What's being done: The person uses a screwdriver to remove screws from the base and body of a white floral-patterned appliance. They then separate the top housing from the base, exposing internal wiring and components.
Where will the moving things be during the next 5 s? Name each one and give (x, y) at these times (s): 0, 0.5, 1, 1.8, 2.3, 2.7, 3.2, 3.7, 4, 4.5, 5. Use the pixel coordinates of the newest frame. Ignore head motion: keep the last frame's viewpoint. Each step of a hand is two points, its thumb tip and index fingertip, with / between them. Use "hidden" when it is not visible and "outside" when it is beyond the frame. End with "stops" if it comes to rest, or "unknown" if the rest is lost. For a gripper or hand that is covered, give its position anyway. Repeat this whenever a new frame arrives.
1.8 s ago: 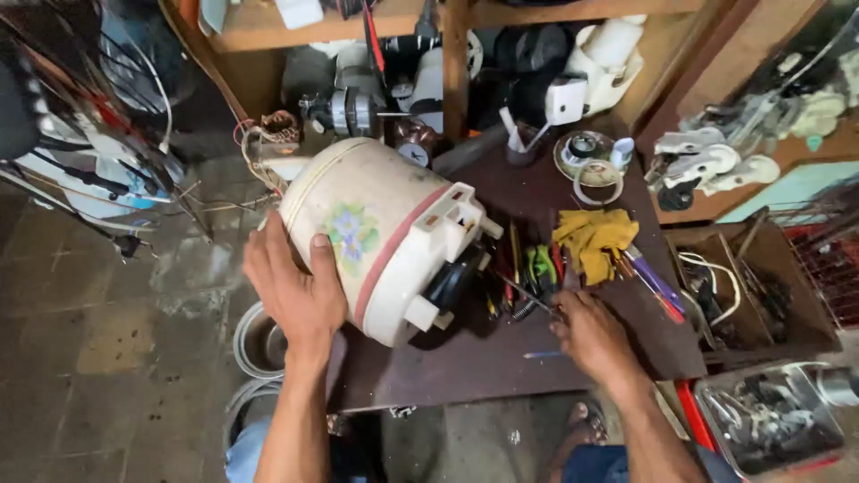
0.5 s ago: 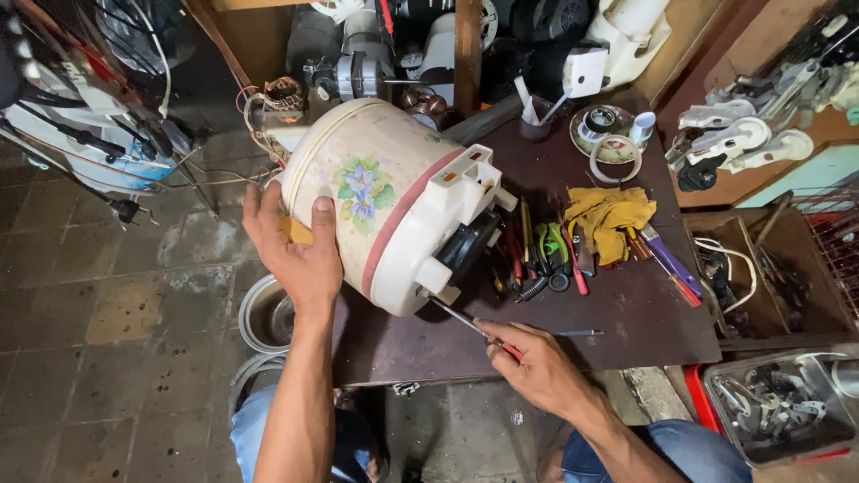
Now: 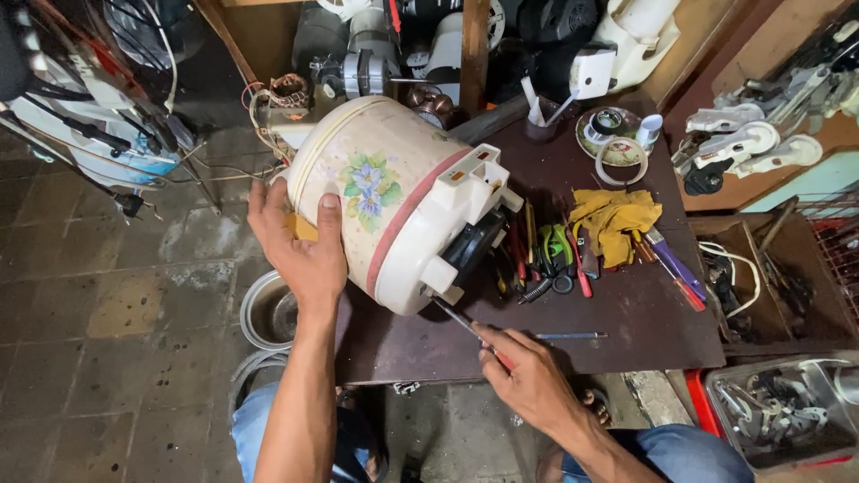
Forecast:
red-handled screwdriver: (486, 341) (494, 333) (488, 327) (482, 315) (502, 321) (509, 320) (508, 325) (510, 324) (510, 326) (509, 327) (511, 334)
left hand: (328, 200)/(285, 180) (326, 204)/(272, 177) (322, 206)/(283, 179) (325, 204)/(275, 177) (326, 205)/(272, 179) stops
right hand: (485, 355)/(476, 322) (497, 346)/(484, 316) (497, 341)/(478, 316) (477, 327)/(484, 311) (464, 314)/(476, 296) (479, 310)/(474, 306) (465, 307)/(469, 306) (461, 303)/(464, 302) (457, 308)/(458, 305) (460, 319)/(458, 306) (456, 309)/(458, 312)

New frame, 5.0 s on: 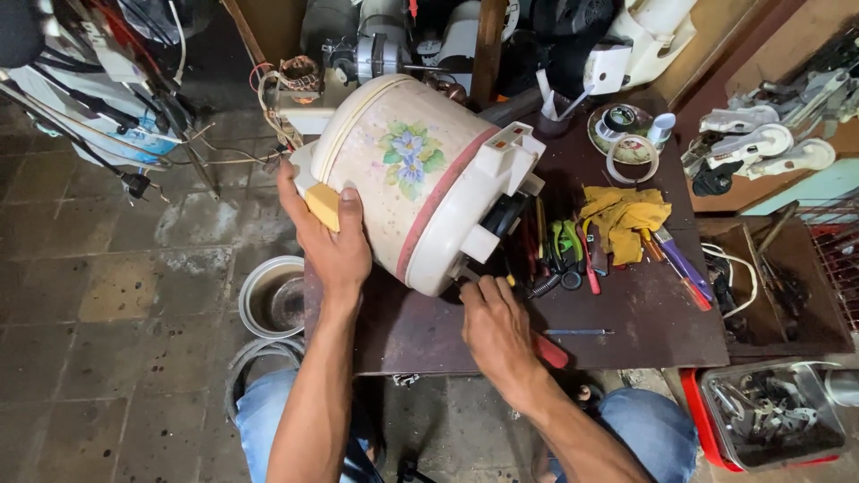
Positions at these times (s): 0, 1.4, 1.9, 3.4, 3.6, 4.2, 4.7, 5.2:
white floral rice cooker: (413, 184) (412, 183) (412, 183) (403, 193) (400, 198) stops
red-handled screwdriver: (521, 329) (534, 324) (593, 336) (611, 296) (552, 313) (526, 302) (530, 299) (547, 294)
left hand: (350, 189)/(282, 164) (348, 192)/(281, 165) (350, 194)/(286, 166) (334, 209)/(278, 181) (324, 223)/(274, 195) (317, 235)/(266, 208) stops
right hand: (466, 303)/(467, 305) (473, 292)/(473, 299) (515, 307)/(510, 314) (596, 293)/(614, 249) (540, 331)/(541, 285) (516, 316)/(509, 275) (519, 312)/(510, 273) (539, 273)/(516, 270)

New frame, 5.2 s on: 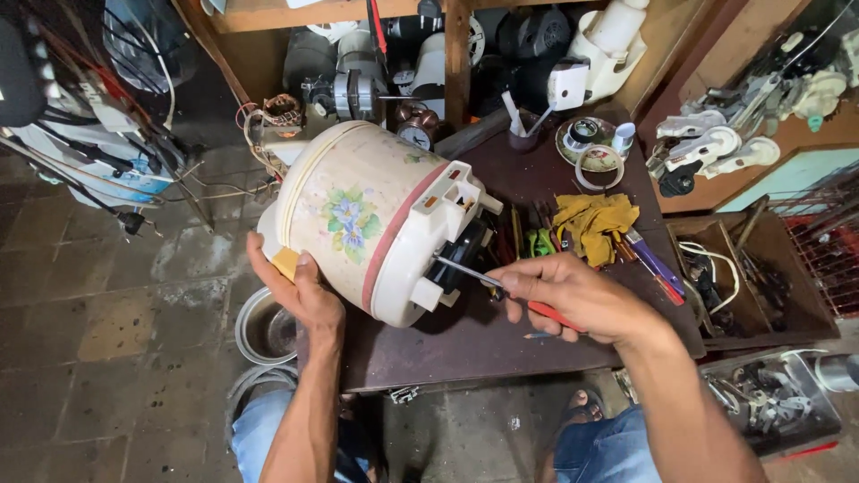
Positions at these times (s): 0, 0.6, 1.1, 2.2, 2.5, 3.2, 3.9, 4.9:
red-handled screwdriver: (517, 297) (501, 286) (523, 282) (536, 288) stops
left hand: (303, 252)/(252, 235) (307, 249)/(257, 225) (308, 246)/(262, 221) stops
right hand: (506, 277)/(489, 277) (479, 295)/(491, 279) (480, 264)/(495, 275) (491, 268)/(472, 246) (457, 269)/(471, 250) (485, 277)/(470, 239) (475, 258)/(473, 262) (472, 265)/(455, 242)

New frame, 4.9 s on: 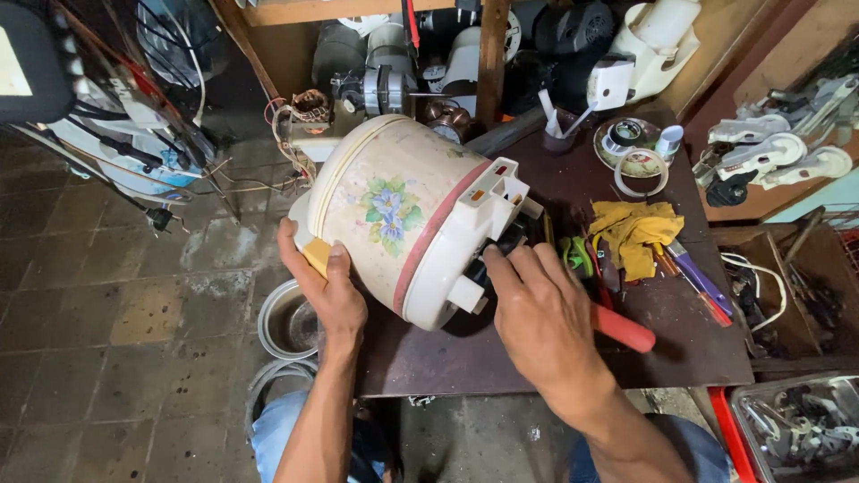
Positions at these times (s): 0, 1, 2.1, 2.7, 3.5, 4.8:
white floral rice cooker: (411, 220) (411, 220) (401, 223) (421, 244) (399, 267) (401, 264)
red-handled screwdriver: (577, 311) (575, 314) (739, 370) (706, 307) (614, 293) (546, 304)
left hand: (333, 248)/(286, 221) (334, 249)/(285, 222) (331, 265)/(288, 239) (338, 289)/(304, 239) (362, 244)/(316, 198) (383, 236)/(328, 185)
right hand: (504, 279)/(487, 254) (472, 265)/(485, 261) (640, 307)/(636, 315) (755, 264)/(735, 263) (610, 300)/(596, 273) (537, 316)/(530, 283)

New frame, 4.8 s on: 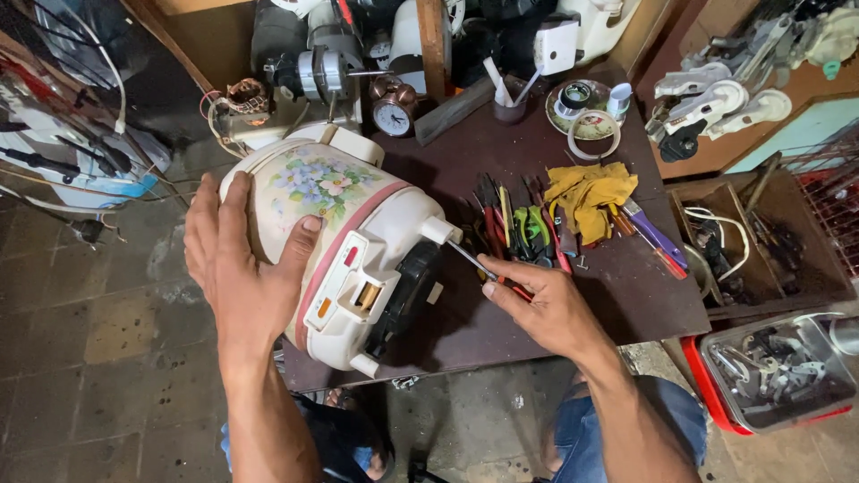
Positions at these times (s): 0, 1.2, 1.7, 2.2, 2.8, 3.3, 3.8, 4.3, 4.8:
white floral rice cooker: (338, 252) (339, 247) (328, 244) (330, 241) (324, 249) (322, 247) (323, 248) (325, 245) (327, 241)
red-handled screwdriver: (497, 276) (506, 242) (491, 239) (503, 249) (524, 258) (531, 253) stops
left hand: (312, 225)/(250, 177) (325, 221)/(260, 167) (329, 210)/(264, 165) stops
right hand: (487, 289)/(481, 258) (499, 248)/(489, 229) (480, 237)/(482, 229) (478, 251)/(477, 235) (469, 244)/(478, 227) (470, 238)/(483, 231) (474, 232)/(480, 224) (483, 232)/(479, 224) (487, 233)/(477, 221)

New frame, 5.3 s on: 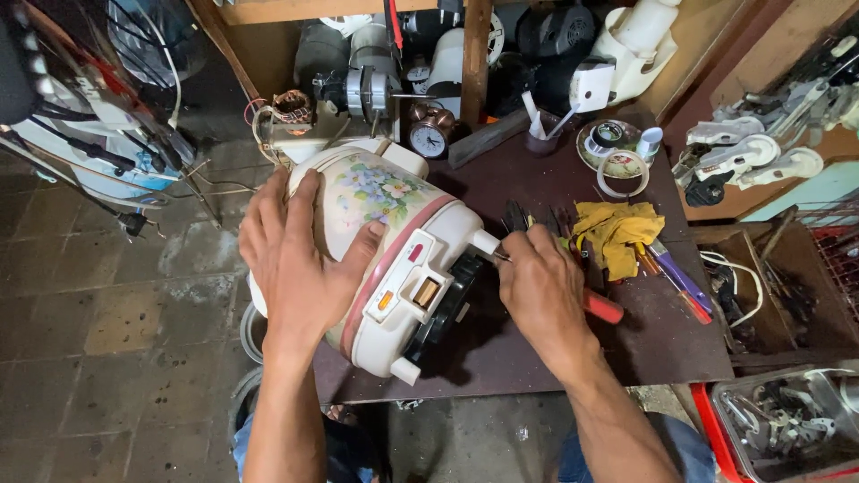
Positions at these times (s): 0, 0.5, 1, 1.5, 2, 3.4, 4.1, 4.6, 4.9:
white floral rice cooker: (373, 256) (374, 256) (375, 256) (374, 254) (381, 254) (377, 254) (362, 264) (346, 264) (350, 260)
red-handled screwdriver: (569, 291) (570, 287) (568, 282) (559, 282) hidden (673, 295) (646, 320) (616, 321) (616, 321)
right hand: (509, 265)/(511, 258) (498, 262)/(504, 251) (495, 263)/(495, 252) (493, 260)/(487, 243) (522, 277)/(519, 265) (646, 257)/(635, 268) (648, 249)/(675, 236) (371, 343)/(400, 229) (393, 325)/(411, 259)

